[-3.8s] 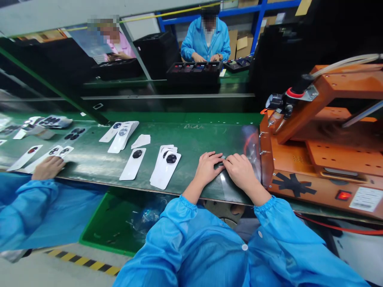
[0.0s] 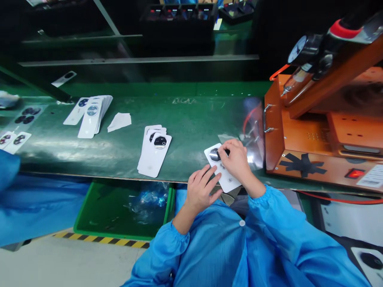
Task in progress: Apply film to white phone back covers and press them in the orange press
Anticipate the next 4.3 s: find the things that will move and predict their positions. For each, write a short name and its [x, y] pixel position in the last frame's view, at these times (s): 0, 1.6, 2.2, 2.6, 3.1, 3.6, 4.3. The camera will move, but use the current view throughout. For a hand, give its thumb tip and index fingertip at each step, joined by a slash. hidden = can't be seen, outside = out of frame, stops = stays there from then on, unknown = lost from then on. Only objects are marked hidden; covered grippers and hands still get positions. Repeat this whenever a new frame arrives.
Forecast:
white phone back cover: [223, 167] [286, 187] outside [358, 134] [352, 138] [348, 137] [340, 140]
white phone back cover: hidden outside outside [360, 179] [283, 218] [281, 217] hidden
left hand: [220, 189]/[221, 175] [270, 192]/[280, 181] outside [351, 175]/[333, 176] [283, 213]/[271, 215] [278, 212]/[269, 216] [286, 195]/[285, 198]
right hand: [221, 150]/[220, 153] [330, 227]/[313, 206] outside [372, 151]/[359, 140] [378, 148]/[354, 136] [366, 147]/[347, 136] outside

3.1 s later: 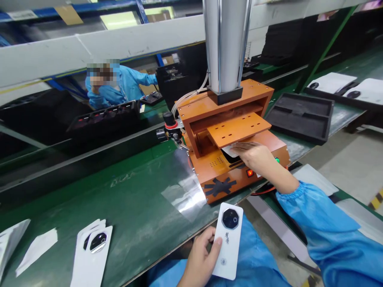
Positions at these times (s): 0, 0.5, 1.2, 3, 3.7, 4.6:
white phone back cover: [227, 241] [228, 240] hidden [329, 218] hidden hidden
left hand: [223, 237]/[223, 244] [221, 238]/[223, 245] [223, 214]/[225, 217] [186, 221]/[186, 207] [163, 199]/[161, 191] [165, 199]/[163, 190]
right hand: [240, 152]/[229, 150] [238, 154]/[228, 151] [273, 177]/[277, 164] [311, 216]/[307, 200] [163, 198]/[164, 199] [163, 195]/[164, 195]

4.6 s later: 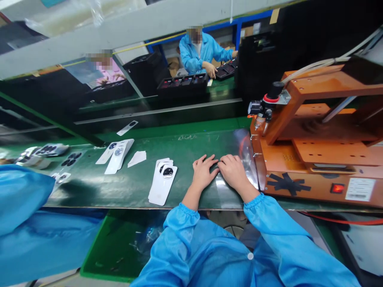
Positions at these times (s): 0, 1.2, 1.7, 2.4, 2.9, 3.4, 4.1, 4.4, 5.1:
white phone back cover: [163, 184] [192, 192] [221, 199] [224, 195] [224, 195] [224, 196] [226, 202] [269, 219] outside
small clear film: [218, 167] [227, 179] [221, 182] [217, 183] [217, 183] [217, 183] hidden hidden hidden
left hand: [217, 170]/[218, 161] [187, 186]/[184, 177] [209, 202]/[211, 192] [230, 223]/[219, 199] [230, 222]/[219, 199] [230, 223]/[220, 200] [224, 215]/[224, 205] [243, 214]/[239, 189] [322, 183]/[309, 183]
right hand: [219, 165]/[219, 166] [233, 178]/[233, 181] [226, 175]/[226, 179] [219, 179]/[220, 183] [221, 178]/[221, 182] [221, 178]/[221, 182] [242, 220]/[230, 209] [298, 248]/[286, 227] outside

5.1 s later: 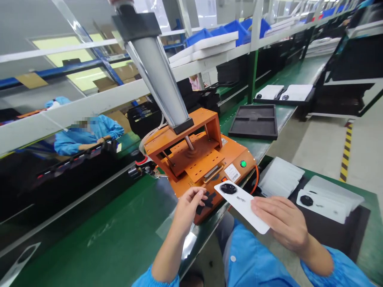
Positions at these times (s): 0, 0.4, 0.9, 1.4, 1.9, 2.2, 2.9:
white phone back cover: hidden hidden hidden [210, 168] [195, 165] [227, 229] [223, 238]
white phone back cover: [242, 206] [244, 203] [247, 197] [235, 185] [214, 166] [206, 164] [205, 165]
left hand: [204, 191]/[206, 192] [204, 189]/[205, 190] [205, 187]/[205, 187] [207, 165]/[202, 165] [196, 156]/[195, 158] [223, 237]/[228, 239] [219, 252]/[223, 257]
right hand: [267, 219]/[255, 210] [267, 214]/[254, 206] [270, 207]/[257, 201] [253, 196]/[244, 191] [226, 169]/[216, 168] [212, 164]/[205, 164] [205, 175]/[204, 166]

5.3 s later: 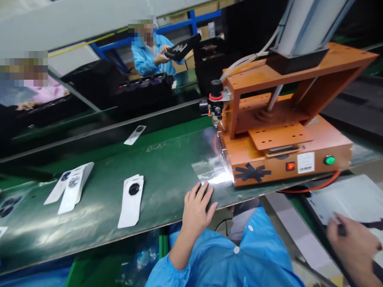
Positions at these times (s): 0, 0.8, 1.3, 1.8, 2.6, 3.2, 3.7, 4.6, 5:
white phone back cover: [353, 235] [365, 242] [373, 247] stops
white phone back cover: [135, 135] [135, 135] [135, 135] [135, 135] [135, 135] [146, 126] [151, 126] [186, 202] [186, 201]
small clear film: [205, 171] [194, 159] [206, 185] [196, 217] [193, 180] hidden hidden [194, 175] [187, 186]
left hand: [214, 203]/[213, 189] [192, 159]/[192, 157] [206, 191]/[209, 191] [188, 213]/[196, 215] [117, 260]/[110, 263] [150, 141]/[148, 137] [149, 130]/[144, 130] [199, 223]/[187, 202] [207, 220]/[198, 203]
right hand: [331, 220]/[327, 211] [223, 215]/[214, 214] [214, 194]/[205, 190] [197, 225]/[192, 226] [193, 177]/[195, 180] [191, 182]/[192, 188] [192, 183]/[193, 189] [196, 171]/[197, 175] [187, 180]/[188, 184]

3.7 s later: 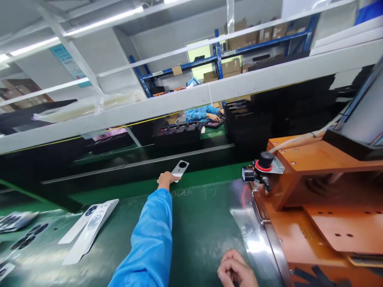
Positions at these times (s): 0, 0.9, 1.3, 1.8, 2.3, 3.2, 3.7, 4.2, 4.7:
white phone back cover: hidden hidden hidden hidden hidden hidden [349, 245] [368, 243] [339, 228]
white phone back cover: [179, 170] outside outside outside outside outside outside outside outside
small clear film: hidden [225, 255] [213, 272] [214, 267] [214, 269] [214, 268] hidden hidden hidden
left hand: [176, 173]/[171, 172] outside outside outside outside outside outside [370, 242]/[356, 231] [362, 227]/[355, 226]
right hand: [221, 268]/[221, 278] [230, 253]/[230, 258] [215, 262]/[216, 269] [215, 258]/[216, 266] [216, 256]/[217, 263] [222, 258]/[216, 254] outside unknown

